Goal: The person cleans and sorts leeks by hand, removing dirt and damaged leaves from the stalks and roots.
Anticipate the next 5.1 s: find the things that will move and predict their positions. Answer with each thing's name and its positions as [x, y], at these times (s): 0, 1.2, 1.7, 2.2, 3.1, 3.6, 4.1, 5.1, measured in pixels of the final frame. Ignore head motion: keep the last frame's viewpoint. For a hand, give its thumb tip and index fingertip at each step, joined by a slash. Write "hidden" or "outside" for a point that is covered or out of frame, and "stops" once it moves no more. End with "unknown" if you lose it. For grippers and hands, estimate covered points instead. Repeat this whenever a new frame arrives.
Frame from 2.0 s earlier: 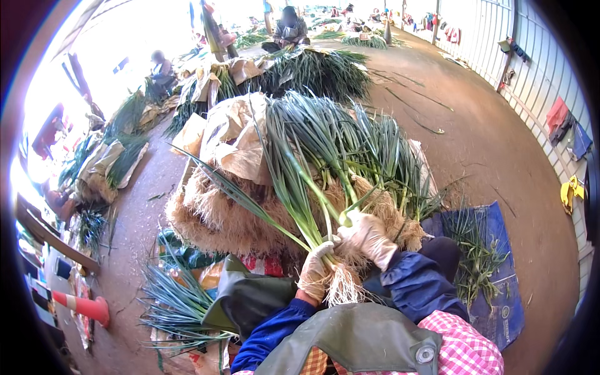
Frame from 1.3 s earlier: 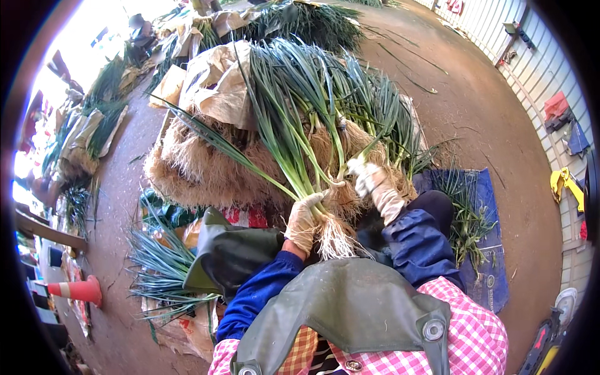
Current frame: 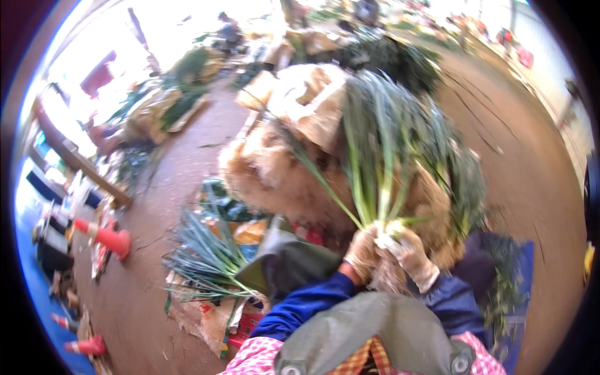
bunch of leeks: [377, 183] [364, 190] [363, 194] [368, 187] [370, 186] [380, 190] [370, 191] [365, 204]
thin green leek leaf: hidden hidden [396, 181] [525, 207] hidden hidden hidden hidden
green leek leaf: hidden hidden hidden hidden hidden [399, 202] [508, 249] hidden
left hand: [384, 223]/[392, 226] [375, 227]/[378, 232] [379, 229]/[385, 233] [384, 232]/[391, 231] [377, 239]/[382, 243] [382, 234]/[392, 234] [387, 231]/[390, 229] [379, 239]/[384, 236]
right hand: [384, 237]/[383, 234] [422, 189]/[428, 189] [393, 203]/[392, 204] [520, 233]/[524, 231] [390, 197]/[382, 203] [393, 238]/[384, 246] [523, 254]/[524, 252] [379, 258]/[375, 256]

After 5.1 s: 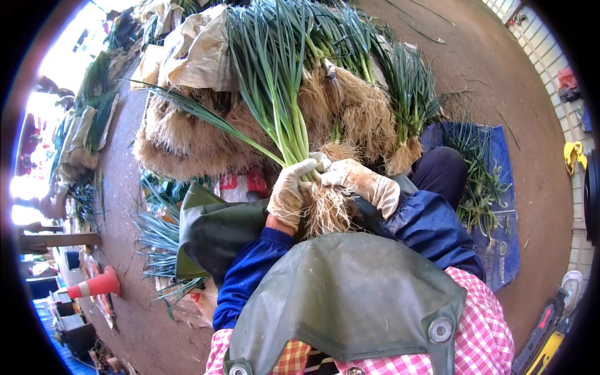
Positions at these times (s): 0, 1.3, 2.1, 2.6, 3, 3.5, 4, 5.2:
bunch of leeks: [286, 127] [288, 157] hidden hidden [172, 293] [197, 267] [173, 260] [168, 279]
left hand: [314, 162]/[321, 156] [155, 197]/[150, 190] unknown
right hand: [324, 182]/[319, 181] [303, 115]/[273, 117] [412, 58]/[400, 59] [424, 65]/[413, 68] [419, 67]/[410, 72] [376, 80]/[374, 86] [321, 60]/[329, 53] [299, 99]/[298, 103]

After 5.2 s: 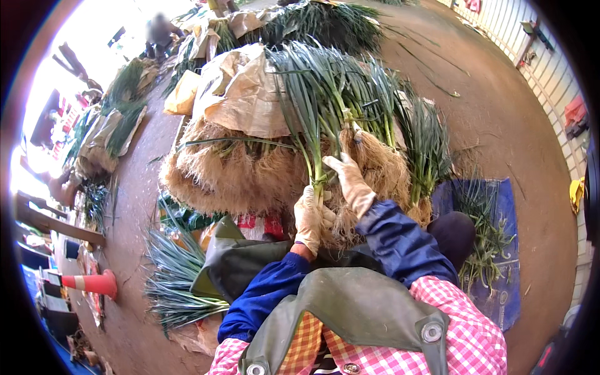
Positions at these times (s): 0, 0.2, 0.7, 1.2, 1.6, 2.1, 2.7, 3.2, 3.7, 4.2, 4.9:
bunch of leeks: [312, 150] [321, 149] [322, 149] [311, 151] [305, 151] [297, 157] [305, 160] [302, 154] [263, 152] [295, 155] [304, 156]
handful of leek leaves: hidden hidden [368, 147] [323, 129] [333, 130] [349, 132] [330, 136] [374, 170] [493, 215] hidden hidden
left hand: [309, 184]/[328, 193] [307, 183]/[325, 190] [326, 184]/[337, 191] [316, 183]/[328, 189] [311, 184]/[328, 193] [308, 192]/[321, 191] [310, 196]/[324, 199] [315, 186]/[329, 186] [276, 184]/[290, 180] [320, 189]/[329, 182] [330, 192]/[334, 198]
right hand: [330, 156]/[327, 159] [335, 190]/[335, 202] [346, 159]/[333, 167] [341, 143]/[339, 151] [321, 149]/[317, 161] [345, 138]/[336, 145] [325, 161]/[321, 172] [355, 192]/[356, 200] [502, 229]/[505, 222] [352, 179]/[360, 176] [327, 161]/[322, 165]

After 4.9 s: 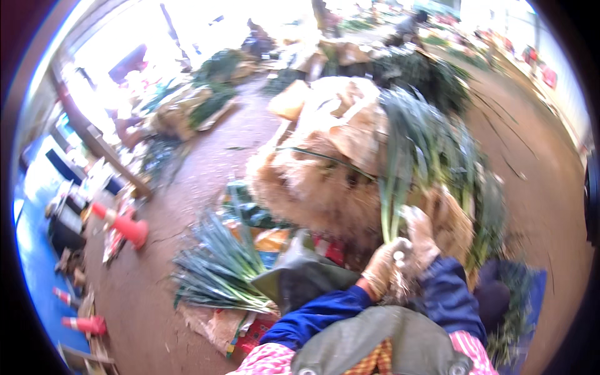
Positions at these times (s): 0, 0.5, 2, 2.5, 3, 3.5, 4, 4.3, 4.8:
bunch of leeks: [390, 202] [388, 198] [404, 213] [396, 206] [391, 207] [394, 211] [406, 203] [392, 208] [403, 214]
handful of leek leaves: hidden [419, 224] [418, 220] hidden hidden hidden hidden [495, 232] hidden
left hand: [404, 239]/[406, 246] [401, 234]/[404, 235] [412, 250]/[413, 247] [404, 238]/[410, 237] [390, 237]/[399, 241] [401, 240]/[410, 249] [409, 248]/[409, 243] [401, 244]/[401, 247] [409, 252]/[418, 258]
right hand: [407, 212]/[400, 214] [438, 253]/[433, 268] [414, 234]/[414, 241] [447, 192]/[456, 196] [398, 231]/[398, 235] [416, 203]/[418, 208] [419, 226]/[414, 227] [494, 238]/[489, 247] [439, 211]/[427, 217]

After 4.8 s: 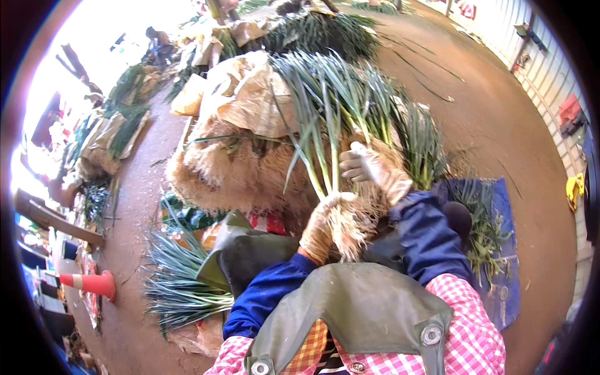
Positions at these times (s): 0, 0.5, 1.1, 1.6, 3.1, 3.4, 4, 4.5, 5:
bunch of leeks: [321, 159] [312, 164] [293, 128] [321, 159] [323, 154] [331, 157] [303, 141] [331, 152] [315, 138]
left hand: [341, 195]/[353, 198] [337, 200]/[343, 193] [317, 173]/[328, 162] [343, 194]/[351, 191] [323, 184]/[339, 190] [346, 193]/[354, 193] [329, 182]/[335, 180] [341, 190]/[346, 190] [312, 181]/[327, 182]
right hand: [362, 146]/[353, 156] [338, 158]/[338, 161] [389, 147]/[390, 151] [352, 160]/[352, 162] [330, 205]/[330, 201] [357, 247]/[358, 243] [360, 129]/[361, 126] [346, 210]/[342, 202] [327, 113]/[319, 114]

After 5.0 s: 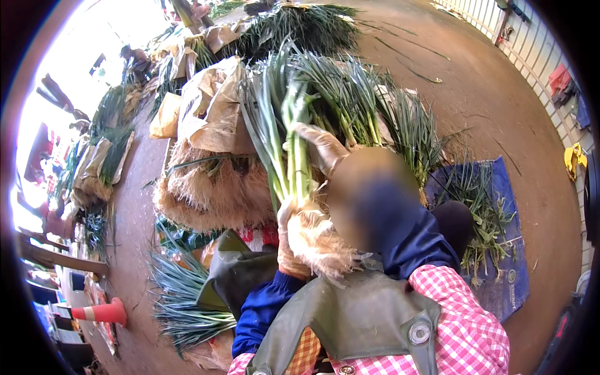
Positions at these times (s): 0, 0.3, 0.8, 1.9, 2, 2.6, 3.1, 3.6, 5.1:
bunch of leeks: [289, 155] [294, 165] [294, 170] [303, 177] [304, 178] [302, 185] [307, 186] [310, 185] [317, 174]
broad green leek leaf: hidden hidden hidden [339, 140] [317, 140] [381, 171] hidden hidden hidden
left hand: [292, 203]/[308, 200] [319, 205]/[328, 204] [310, 211]/[323, 206] [328, 216]/[339, 211] [329, 218]/[334, 214] [326, 221]/[332, 214] [331, 229]/[331, 209] [334, 226]/[327, 211] [322, 222]/[341, 214]
right hand: [298, 125]/[292, 125] [301, 158]/[316, 148] [356, 154]/[356, 145] [327, 160]/[332, 160] [312, 166]/[322, 161] [381, 194]/[373, 200] [443, 185]/[445, 175] [323, 214]/[329, 213] [342, 158]/[324, 171]

